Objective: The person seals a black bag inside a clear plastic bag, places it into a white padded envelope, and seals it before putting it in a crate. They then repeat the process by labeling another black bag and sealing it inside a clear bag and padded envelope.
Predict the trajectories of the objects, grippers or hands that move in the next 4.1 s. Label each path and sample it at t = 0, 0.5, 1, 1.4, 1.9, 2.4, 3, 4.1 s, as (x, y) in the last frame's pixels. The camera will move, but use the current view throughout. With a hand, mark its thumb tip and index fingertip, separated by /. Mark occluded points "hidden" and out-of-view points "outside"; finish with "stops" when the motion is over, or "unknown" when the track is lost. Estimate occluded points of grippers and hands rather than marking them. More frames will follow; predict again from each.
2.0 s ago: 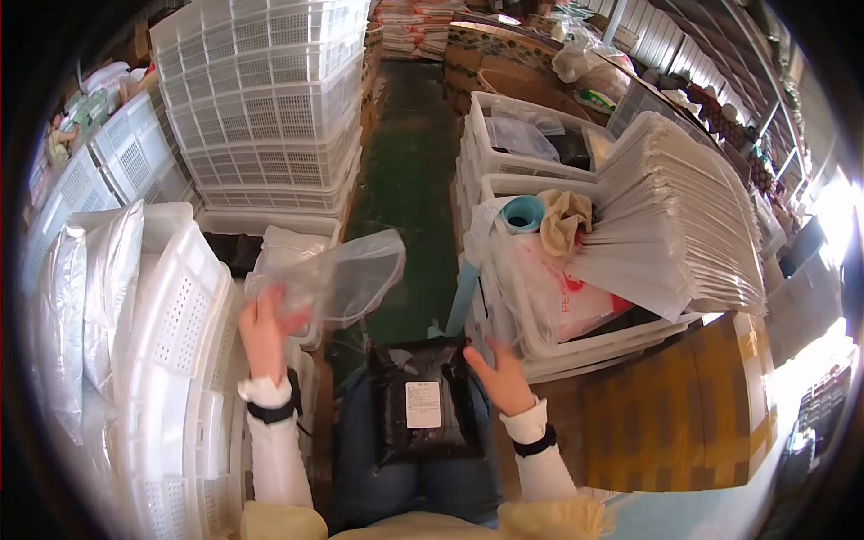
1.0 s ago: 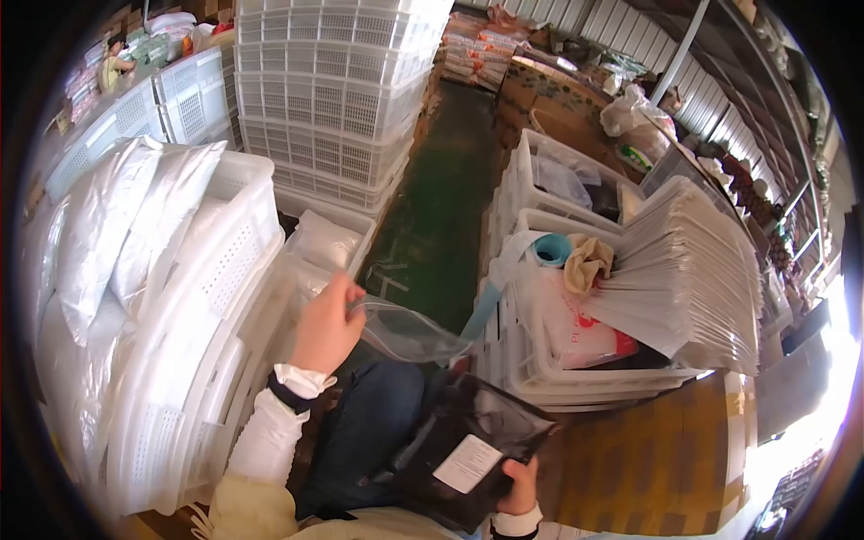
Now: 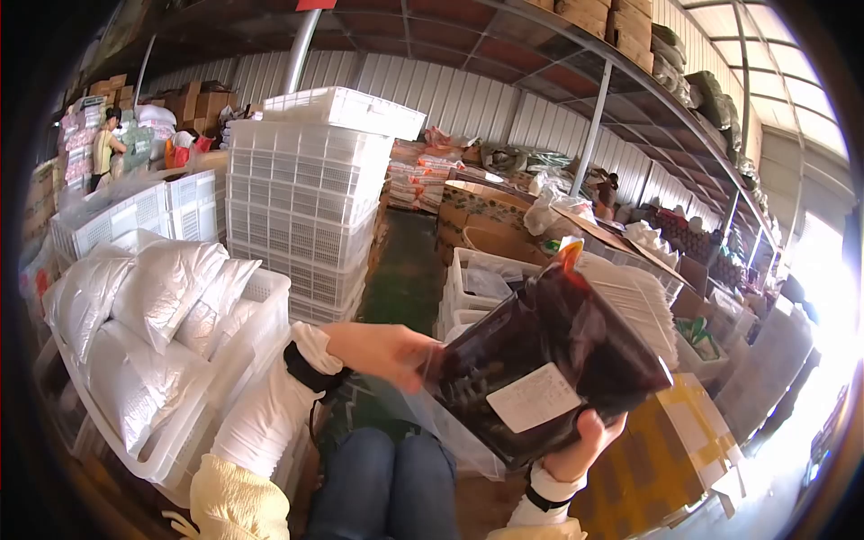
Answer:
black pouch with white label: (547, 362) (483, 290) (355, 284) (348, 300) (354, 317) (382, 342) (405, 372) (388, 465)
clear plastic zip bag: (445, 425) (460, 400) (429, 383) (421, 389) (427, 394) (428, 406) (416, 428) (390, 473)
left hand: (427, 390)/(453, 360) (422, 383)/(410, 289) (360, 387)/(344, 327) (357, 404)/(329, 342) (359, 408)/(333, 358) (378, 412)/(342, 360) (390, 390)/(368, 357) (360, 390)/(355, 390)
right hand: (591, 411)/(616, 368) (522, 295)/(542, 246) (504, 384)/(504, 342) (494, 370)/(491, 361) (485, 370)/(484, 355) (459, 337)/(458, 331) (431, 396)/(441, 349) (428, 408)/(422, 411)

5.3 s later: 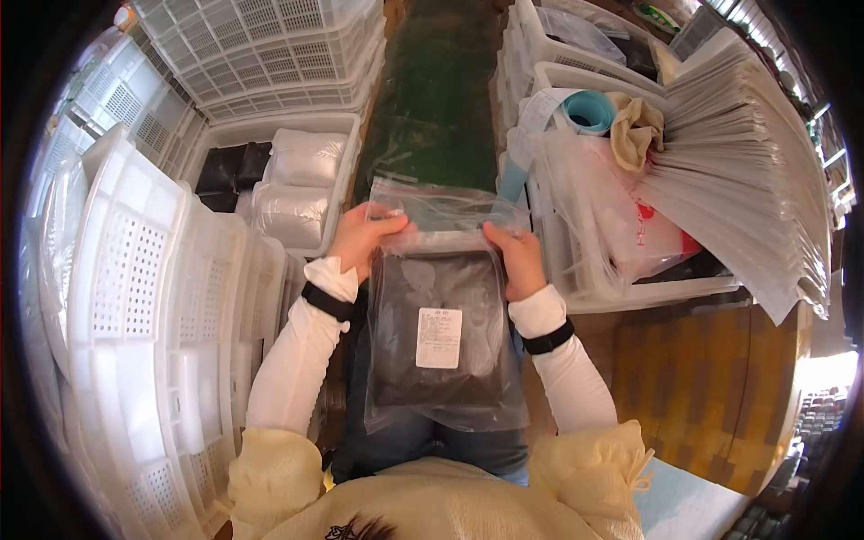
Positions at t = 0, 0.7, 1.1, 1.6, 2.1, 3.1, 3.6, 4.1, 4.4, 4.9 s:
black pouch with white label: (437, 328) (438, 358) (441, 370) (444, 379) (442, 380) (432, 383) stops
clear plastic zip bag: (440, 310) (439, 329) (443, 329) (447, 333) (444, 332) (431, 334) (431, 331) (436, 334) stops
left hand: (402, 216)/(395, 211) (401, 293)/(385, 275) (393, 273)/(385, 268) (395, 248)/(407, 252) (366, 234)/(373, 239) (356, 225)/(361, 228) (367, 226)/(372, 225) (370, 225)/(377, 223) (377, 232)/(377, 224) (402, 229)/(398, 226)
right hand: (491, 222)/(483, 226) (480, 281)/(472, 277) (490, 295)/(481, 296) (514, 243)/(502, 251) (527, 212)/(509, 224) (386, 223)/(397, 219) (384, 228)/(392, 225) (404, 233)/(411, 228) (407, 232)/(411, 227) (430, 229)/(433, 223)

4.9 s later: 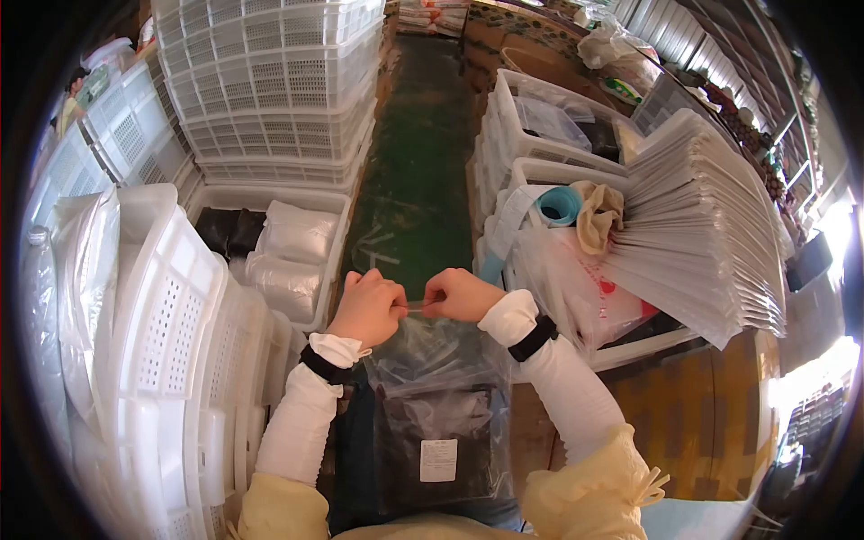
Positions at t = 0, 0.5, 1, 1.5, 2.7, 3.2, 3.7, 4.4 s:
black pouch with white label: (437, 444) (440, 444) (439, 447) (437, 455) (447, 459) (445, 456) (445, 455) (440, 448)
clear plastic zip bag: (437, 405) (441, 406) (442, 413) (440, 421) (449, 430) (444, 420) (448, 419) (444, 425)
left hand: (405, 314)/(402, 311) (424, 317)/(419, 312) (436, 322)/(433, 316) (409, 331)/(404, 322) (479, 434)/(475, 381) (470, 429)/(458, 390) (408, 396)/(386, 356) (403, 376)/(408, 366)
right hand: (429, 314)/(431, 309) (448, 315)/(449, 313) (466, 319)/(468, 320) (490, 326)/(491, 327) (457, 347)/(459, 336) (450, 336)/(447, 335) (505, 397)/(536, 366) (479, 379)/(477, 360)

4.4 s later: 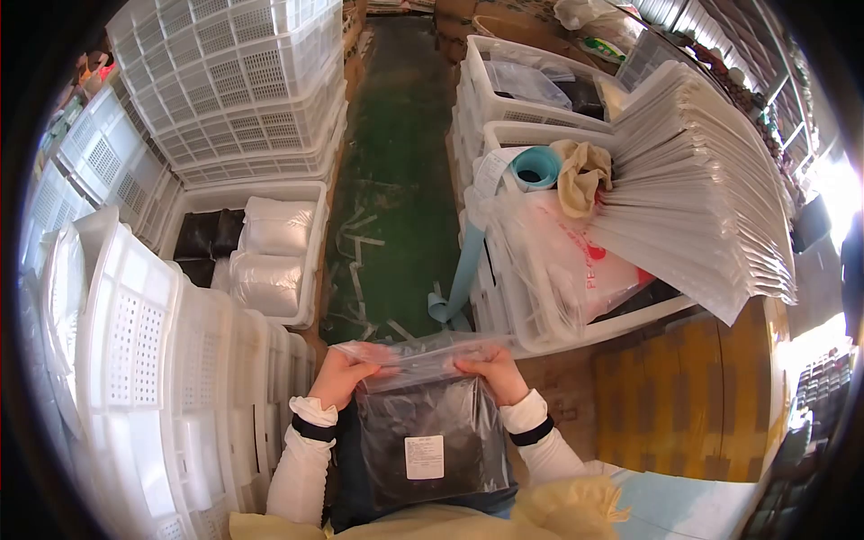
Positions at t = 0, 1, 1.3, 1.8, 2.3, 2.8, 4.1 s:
black pouch with white label: (424, 439) (424, 460) (424, 458) (432, 462) (432, 465) (454, 463) (448, 457)
clear plastic zip bag: (427, 414) (430, 429) (431, 425) (437, 440) (437, 444) (445, 442) (444, 440)
left hand: (378, 365)/(383, 354) (363, 411)/(370, 407) (371, 422)/(383, 412) (381, 464)/(396, 459) (427, 424)/(437, 387) (458, 453)/(475, 418) (466, 472)/(489, 445)
right hand: (460, 363)/(459, 342) (459, 459)/(456, 437) (420, 457)/(412, 413) (505, 405)/(507, 361) (511, 422)/(497, 424) (509, 443)/(499, 447) (506, 449)/(498, 456)

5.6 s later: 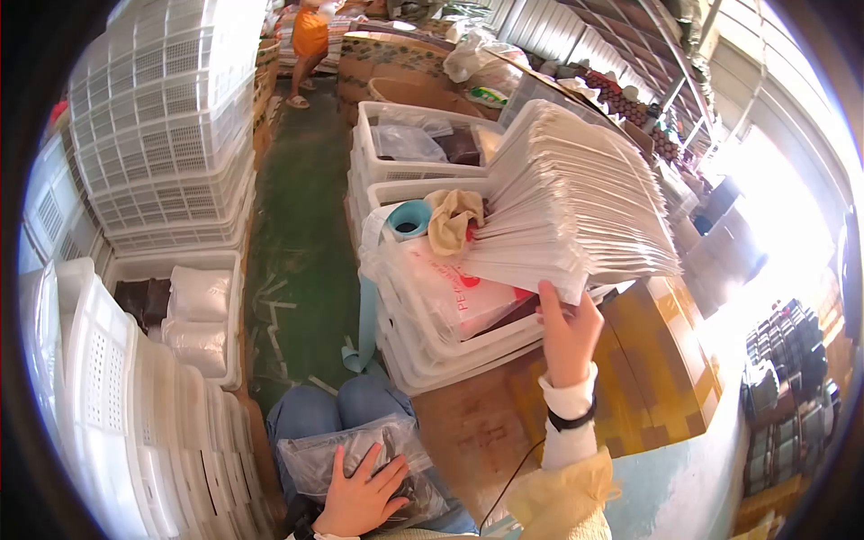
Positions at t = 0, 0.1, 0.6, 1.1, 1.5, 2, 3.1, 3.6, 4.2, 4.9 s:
black pouch with white label: (371, 475) (372, 474) (362, 485) (350, 496) (350, 496) (350, 496) (364, 486) (358, 500) (365, 495) (407, 480)
clear plastic zip bag: (365, 466) (365, 465) (310, 484) (350, 480) (350, 480) (350, 480) (364, 473) (358, 485) (361, 480) (407, 470)
white padded envelope: (524, 263) (524, 256) (353, 360) (195, 374) (242, 346) (324, 313) (292, 363) (266, 388) (284, 374) (321, 380)
left hand: (405, 502)/(405, 468) (404, 503)/(405, 470) (408, 509)/(403, 476) (355, 479)/(331, 432) (270, 386)/(246, 355) (361, 333)/(335, 281) (301, 430)/(286, 403) (293, 447)/(259, 418) (271, 418)/(278, 379) (342, 441)/(364, 401)
right hand: (548, 290)/(548, 290) (542, 285)/(544, 283) (320, 515)/(319, 504) (328, 292)/(296, 270) (395, 345)/(372, 326) (330, 415)/(312, 426) (379, 463)/(383, 414) (374, 493)/(364, 455) (401, 485)/(386, 465) (451, 470)/(429, 471)

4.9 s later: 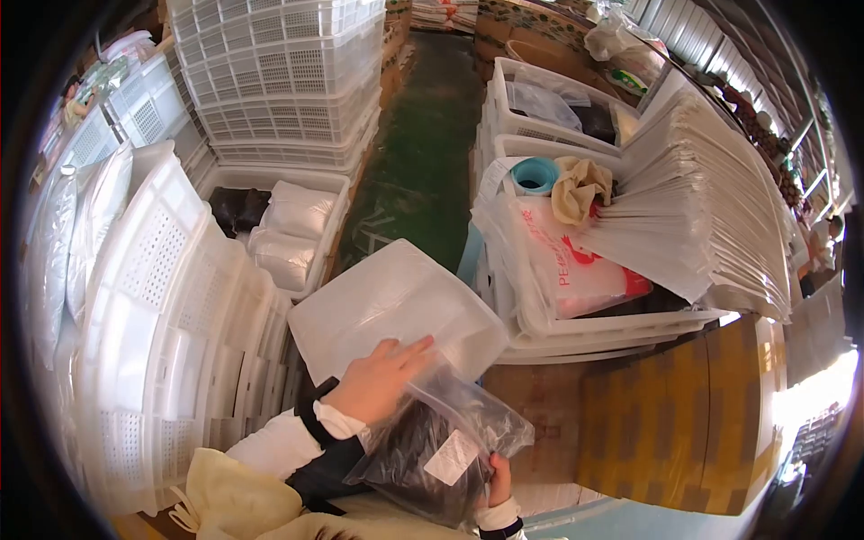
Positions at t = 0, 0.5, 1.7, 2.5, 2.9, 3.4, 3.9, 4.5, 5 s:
black pouch with white label: (443, 448) (457, 435) (452, 409) (437, 393) stops
clear plastic zip bag: (448, 437) (471, 419) (463, 403) (449, 387) stops
white padded envelope: (396, 317) (382, 309) (389, 314) (369, 311) (362, 299) (369, 298) (364, 299) (370, 289) (357, 294)
left hand: (392, 386)/(432, 351) (412, 402)/(453, 384) (370, 398)/(368, 398) (349, 386)/(335, 373) (406, 360)/(392, 331) (397, 337)/(424, 296) (414, 290)/(407, 276) (423, 311)/(424, 303) (426, 308)/(421, 301)
right hand: (491, 454)/(469, 446) (499, 421)/(477, 407) (495, 419)/(477, 402) (482, 406)/(462, 390) (475, 410)/(462, 397) (481, 406)/(469, 387) (477, 410)/(466, 388) (484, 400)/(473, 385) (479, 403)/(469, 389)

